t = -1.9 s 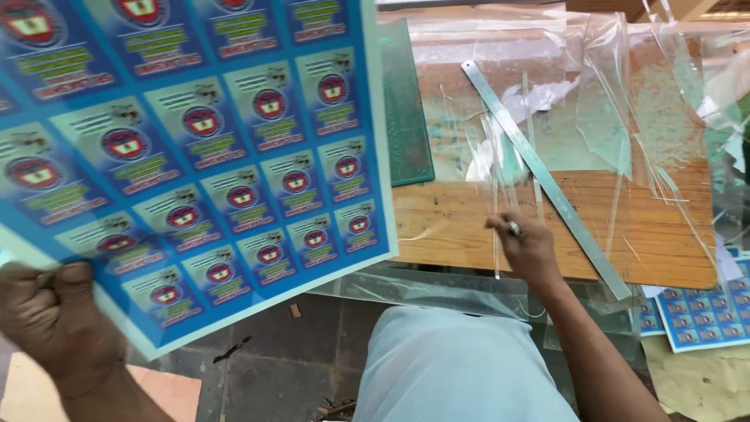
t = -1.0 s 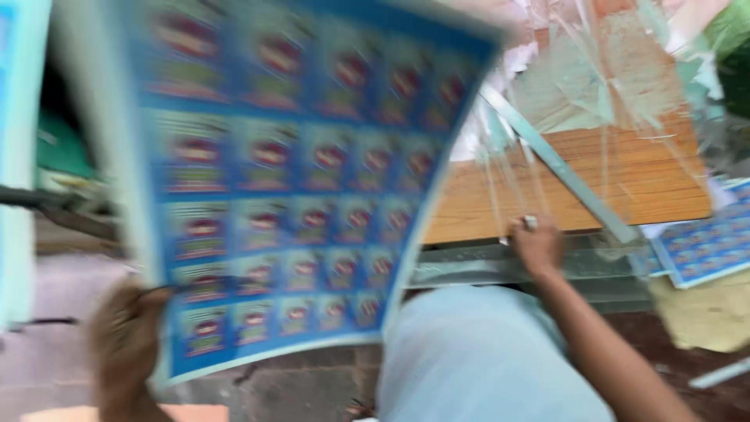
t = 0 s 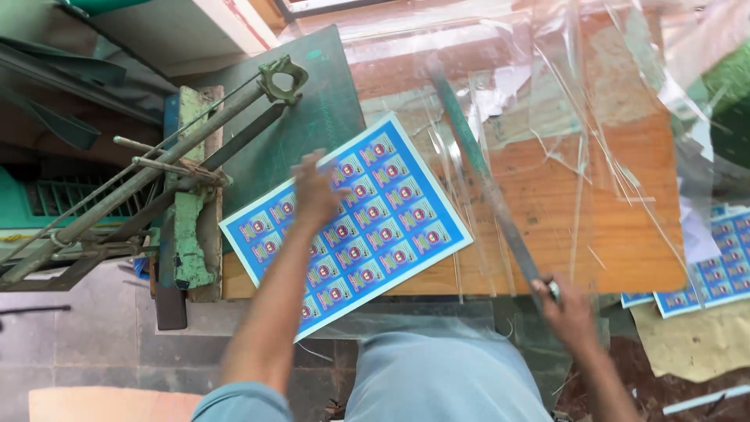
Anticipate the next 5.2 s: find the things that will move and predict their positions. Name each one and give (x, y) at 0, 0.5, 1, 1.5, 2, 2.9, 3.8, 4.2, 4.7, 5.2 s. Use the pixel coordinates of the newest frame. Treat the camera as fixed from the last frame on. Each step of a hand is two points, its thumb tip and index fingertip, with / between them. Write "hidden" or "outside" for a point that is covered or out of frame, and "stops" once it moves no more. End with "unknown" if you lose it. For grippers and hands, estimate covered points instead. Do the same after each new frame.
long steel ruler: (490, 190) (439, 128) (430, 128) (414, 134) (411, 136) (406, 147) hidden hidden (407, 158) (407, 158)
white utility knife: (553, 290) (499, 277) (490, 270) (494, 271) (495, 272) (496, 272) hidden hidden (448, 161) (402, 122)
left hand: (349, 192)/(332, 158) (428, 192)/(396, 140) (434, 190)/(401, 136) (438, 190)/(397, 133) (437, 191)/(394, 133) (438, 193)/(396, 133) (412, 160)/(403, 132) (410, 161)/(403, 135) (434, 195)/(391, 132) (432, 192)/(390, 128)
right hand: (535, 282)/(541, 278) (486, 270)/(486, 245) (476, 270)/(480, 242) stops

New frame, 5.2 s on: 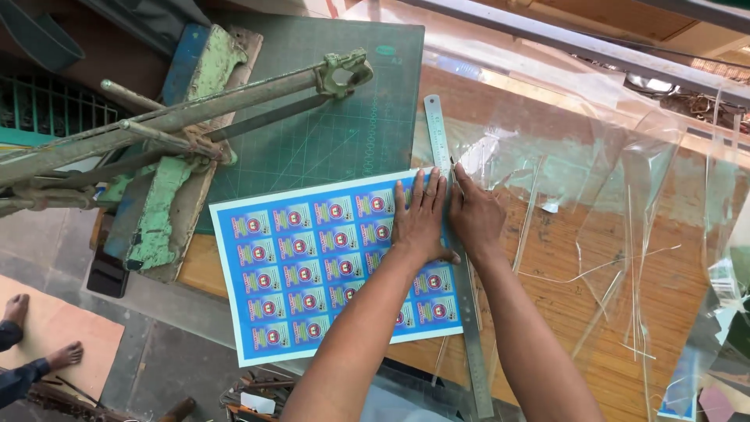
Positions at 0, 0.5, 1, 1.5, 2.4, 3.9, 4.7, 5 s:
blue printed label sheet: (341, 267) (341, 267) (341, 267) (341, 267) (344, 256) (326, 234) (454, 243) (434, 247)
long steel ruler: (458, 252) (458, 252) (458, 252) (458, 252) (455, 241) hidden (517, 267) (517, 267)
white utility knife: (456, 178) (456, 185) (478, 301) (485, 369) (519, 386) stops
left hand: (455, 265)/(440, 177) (456, 260)/(443, 175) (458, 264)/(442, 175) (457, 267)/(441, 179) (263, 318)/(219, 304) (99, 328)/(100, 287) (209, 246)/(165, 230) (327, 264)/(324, 260)
right hand: (456, 190)/(457, 167) (455, 197)/(455, 173) (475, 316)/(479, 288) (487, 386)/(491, 356) (470, 350)/(487, 352) (507, 335)/(501, 340) (475, 383)/(469, 373) (434, 389)/(429, 387)

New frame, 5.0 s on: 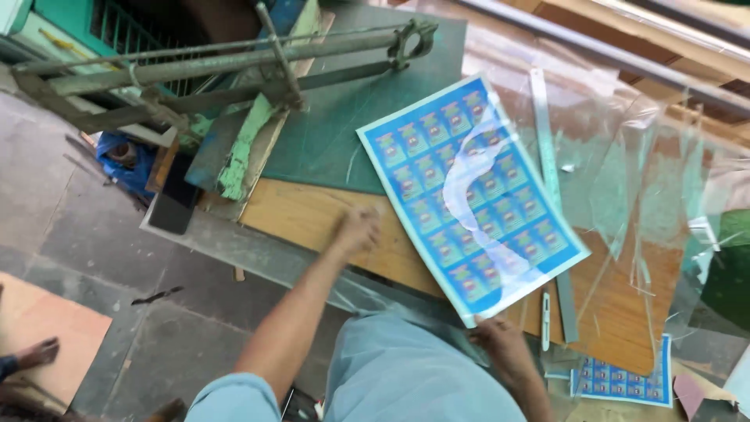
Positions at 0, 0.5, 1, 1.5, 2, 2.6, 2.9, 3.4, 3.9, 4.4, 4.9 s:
blue printed label sheet: (471, 199) (407, 190) (409, 196) (424, 208) (436, 205) stops
long steel ruler: (553, 202) (553, 202) (551, 204) (544, 202) (506, 195) (506, 185) (507, 183) (505, 190) stops
left hand: (377, 211)/(371, 211) (347, 212)/(335, 185) (349, 226)/(338, 197) (368, 234)/(348, 199) (487, 161)/(474, 109) (480, 197)/(482, 146) (487, 189)/(483, 126) (493, 192)/(488, 122) stops
right hand: (478, 316)/(470, 318) (545, 315)/(552, 312) (556, 316)/(570, 319) (518, 303)/(536, 287) (490, 310)/(509, 288) (497, 320)/(513, 302) (497, 322)/(513, 305) (492, 325)/(510, 306) (492, 326)/(508, 307) (494, 327)/(509, 311) (486, 332)/(502, 315)

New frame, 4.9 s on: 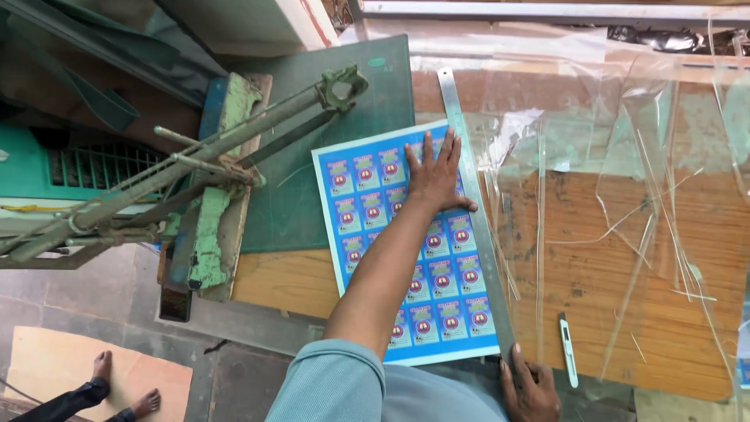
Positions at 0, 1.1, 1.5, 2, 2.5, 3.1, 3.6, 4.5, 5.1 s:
white utility knife: (568, 351) (568, 351) (568, 351) (568, 351) (568, 351) (568, 351) (568, 351) (571, 313) (478, 128)
left hand: (475, 216)/(455, 137) (476, 212)/(454, 137) (476, 214)/(455, 136) (477, 211)/(463, 154) (475, 228)/(460, 147) (476, 222)/(459, 139) (476, 221)/(459, 137) (475, 221)/(456, 134) (472, 214)/(455, 130)
right hand: (502, 369)/(516, 348) (503, 368)/(515, 348) (503, 368)/(515, 347) (504, 364)/(514, 341) (507, 364)/(516, 346) (505, 367)/(517, 350) (507, 366)/(518, 347) (566, 322)/(582, 322) (478, 142)/(480, 117)

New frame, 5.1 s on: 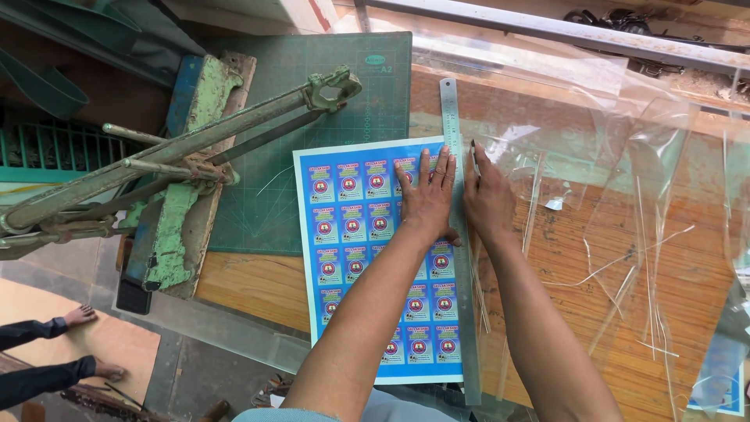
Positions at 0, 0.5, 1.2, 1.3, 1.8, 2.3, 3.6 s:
blue printed label sheet: (384, 260) (384, 260) (384, 260) (384, 260) (384, 260) (384, 260) (240, 274)
white utility knife: (475, 162) (464, 148) (464, 160) (466, 169) (474, 279) (481, 385) (523, 386)
left hand: (455, 247)/(450, 155) (454, 247)/(452, 154) (452, 244)/(450, 155) (452, 245)/(450, 155) (454, 250)/(448, 157) (455, 249)/(447, 159) (148, 398)/(149, 399)
right hand: (473, 172)/(478, 145) (459, 158)/(468, 132) (457, 171)/(462, 148) (461, 185)/(464, 160) (467, 296)/(474, 269) (475, 396)/(483, 368) (463, 388)/(477, 363)

